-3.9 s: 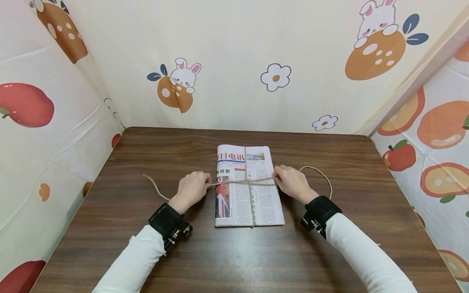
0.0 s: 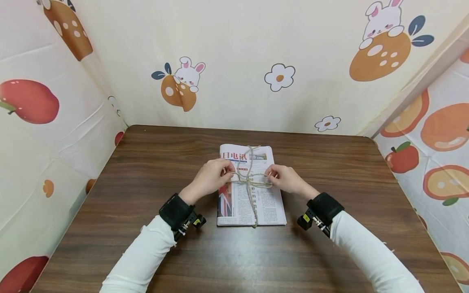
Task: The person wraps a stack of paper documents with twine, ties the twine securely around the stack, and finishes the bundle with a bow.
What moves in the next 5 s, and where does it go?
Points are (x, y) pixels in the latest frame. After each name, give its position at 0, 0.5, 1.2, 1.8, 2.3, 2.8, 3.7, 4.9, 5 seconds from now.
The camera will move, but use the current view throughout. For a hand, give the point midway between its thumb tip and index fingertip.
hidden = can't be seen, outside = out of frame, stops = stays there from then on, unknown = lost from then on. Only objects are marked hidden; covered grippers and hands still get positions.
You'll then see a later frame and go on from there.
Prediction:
left hand: (232, 174) (222, 167) (210, 152) (241, 143) (255, 158) (242, 161) (224, 173) (232, 176) (235, 176)
right hand: (268, 178) (269, 180) (269, 180) (268, 182) (269, 180) (270, 177) (269, 175) (256, 166) (254, 165)

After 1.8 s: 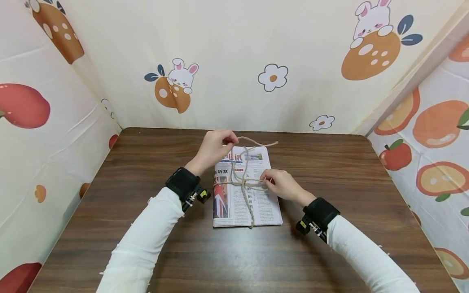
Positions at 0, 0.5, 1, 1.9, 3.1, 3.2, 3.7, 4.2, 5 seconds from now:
left hand: (236, 143) (250, 158) (237, 161) (219, 174) (227, 177) (230, 176) (231, 173) stops
right hand: (263, 182) (264, 180) (265, 177) (264, 175) (251, 166) (249, 165) (247, 164) (242, 166) (240, 171)

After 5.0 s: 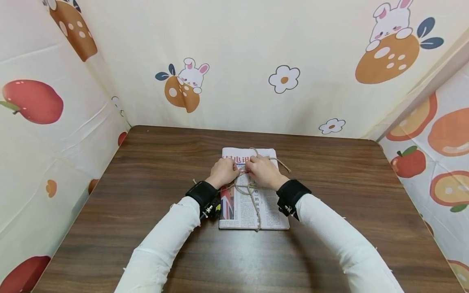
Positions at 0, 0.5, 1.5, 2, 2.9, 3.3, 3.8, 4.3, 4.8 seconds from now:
left hand: (236, 173) (237, 174) (230, 186) (227, 190) (219, 184) (218, 185) (213, 183) (203, 183) (187, 184)
right hand: (248, 172) (246, 172) (248, 169) (253, 168) (267, 171) (271, 170) (278, 173) (288, 176) (301, 173)

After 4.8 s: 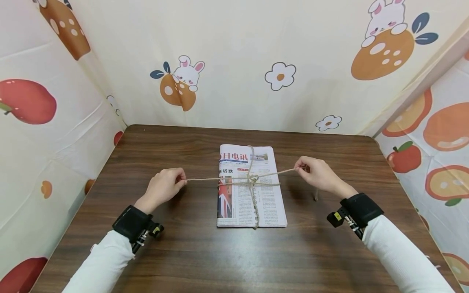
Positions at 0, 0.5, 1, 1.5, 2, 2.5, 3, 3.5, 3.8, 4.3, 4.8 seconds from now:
left hand: (184, 183) (174, 185) (164, 188) (160, 192) (187, 186) (228, 182) (231, 186) (230, 186) (235, 183) (243, 180) (248, 181)
right hand: (298, 170) (304, 173) (307, 177) (305, 181) (291, 183) (267, 186) (267, 185) (267, 185) (269, 183) (278, 178) (273, 172)

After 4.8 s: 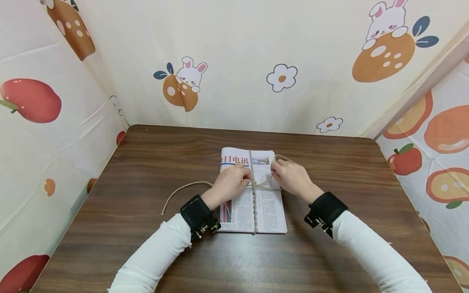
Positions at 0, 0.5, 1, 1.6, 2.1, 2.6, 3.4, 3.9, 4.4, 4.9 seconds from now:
left hand: (250, 181) (248, 182) (247, 183) (246, 184) (247, 183) (247, 179) (247, 174) (242, 177) (246, 181) (236, 175)
right hand: (274, 172) (266, 162) (264, 166) (251, 166) (253, 175) (256, 178) (253, 183) (253, 183) (254, 182) (255, 179)

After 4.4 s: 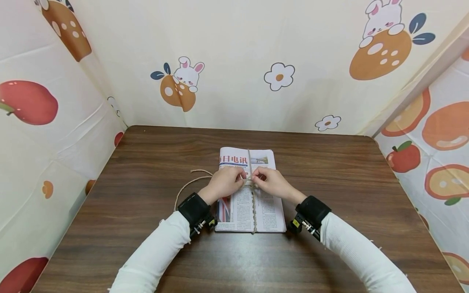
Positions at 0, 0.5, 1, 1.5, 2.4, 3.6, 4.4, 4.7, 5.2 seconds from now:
left hand: (244, 180) (235, 175) (226, 185) (229, 196) (243, 197) (243, 175) (240, 173) (238, 174) (234, 176)
right hand: (253, 181) (253, 179) (254, 178) (252, 176) (251, 177) (246, 192) (248, 201) (256, 198) (266, 194)

